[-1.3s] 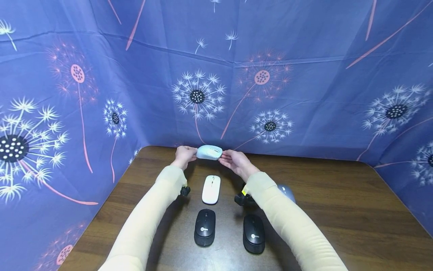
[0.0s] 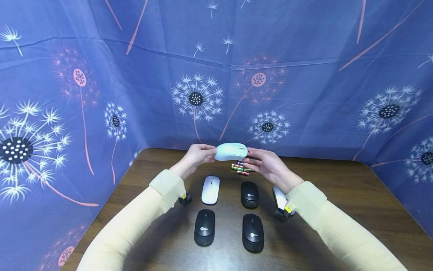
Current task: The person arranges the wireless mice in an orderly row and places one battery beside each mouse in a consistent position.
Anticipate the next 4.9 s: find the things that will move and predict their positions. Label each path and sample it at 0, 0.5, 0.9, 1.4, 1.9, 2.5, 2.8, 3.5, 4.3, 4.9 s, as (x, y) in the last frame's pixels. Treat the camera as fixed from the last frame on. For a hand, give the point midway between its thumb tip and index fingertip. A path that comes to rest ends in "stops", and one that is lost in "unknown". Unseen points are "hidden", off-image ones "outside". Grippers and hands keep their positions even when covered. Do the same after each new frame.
light blue wireless mouse: (231, 151) (244, 162) (254, 170) (268, 180) (280, 199) (287, 216) (291, 222) (294, 233) (296, 236) (296, 239)
left hand: (220, 151) (233, 160) (243, 170) (258, 182) (271, 204) (280, 227) (284, 233) (292, 246) stops
right hand: (253, 151) (266, 162) (277, 170) (293, 180) (306, 196) (311, 209) (313, 214) (311, 221) (305, 222) (305, 223)

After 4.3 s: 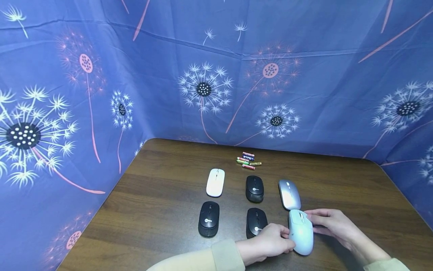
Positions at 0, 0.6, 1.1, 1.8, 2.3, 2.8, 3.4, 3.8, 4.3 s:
left hand: (299, 243) (300, 241) (303, 244) (302, 237) (291, 216) (269, 189) (250, 167) (246, 162) (245, 162)
right hand: (311, 219) (310, 220) (311, 222) (309, 215) (312, 206) (306, 182) (285, 164) (277, 160) (270, 163)

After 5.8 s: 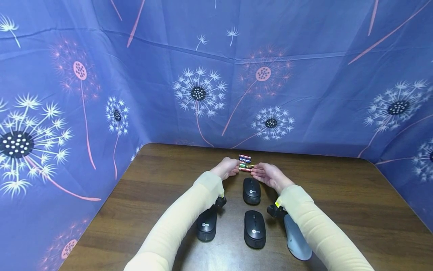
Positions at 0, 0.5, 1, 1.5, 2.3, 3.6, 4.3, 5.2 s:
red battery: (246, 170) (245, 169) (245, 165) (245, 162) (237, 161) (216, 169) (204, 179) (199, 183)
left hand: (244, 165) (244, 166) (244, 164) (242, 162) (236, 162) (217, 174) (205, 185) (199, 190)
right hand: (260, 167) (258, 167) (259, 164) (256, 160) (247, 159) (222, 164) (207, 172) (203, 180)

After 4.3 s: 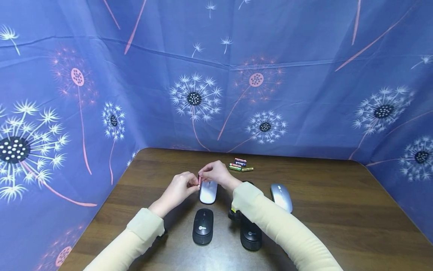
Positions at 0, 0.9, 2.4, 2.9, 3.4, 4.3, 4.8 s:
left hand: (201, 188) (196, 194) (196, 194) (196, 194) (195, 195) (222, 172) (233, 167)
right hand: (203, 176) (199, 184) (199, 184) (199, 183) (202, 181) (229, 167) (247, 162)

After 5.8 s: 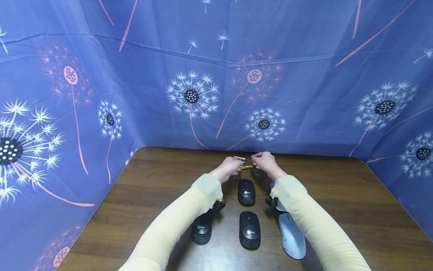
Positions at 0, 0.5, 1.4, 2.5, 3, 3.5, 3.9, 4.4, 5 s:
gold battery: (247, 167) (247, 167) (247, 166) (247, 162) (245, 155) (242, 153) (242, 153) (239, 161) (235, 173)
right hand: (257, 159) (257, 162) (257, 164) (257, 160) (257, 154) (254, 152) (253, 151) (248, 156) (239, 167)

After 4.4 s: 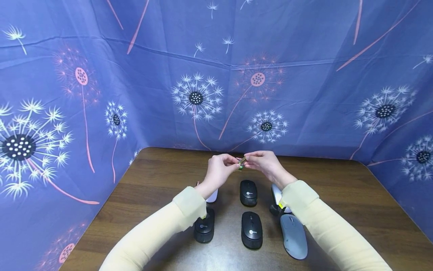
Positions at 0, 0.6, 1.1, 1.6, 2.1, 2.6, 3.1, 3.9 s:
gold battery: (242, 162) (238, 173) (235, 183) (234, 188) stops
left hand: (243, 164) (240, 180) (238, 189) (236, 193) (235, 194) (235, 196) stops
right hand: (251, 157) (242, 168) (238, 176) (239, 181) (238, 182) stops

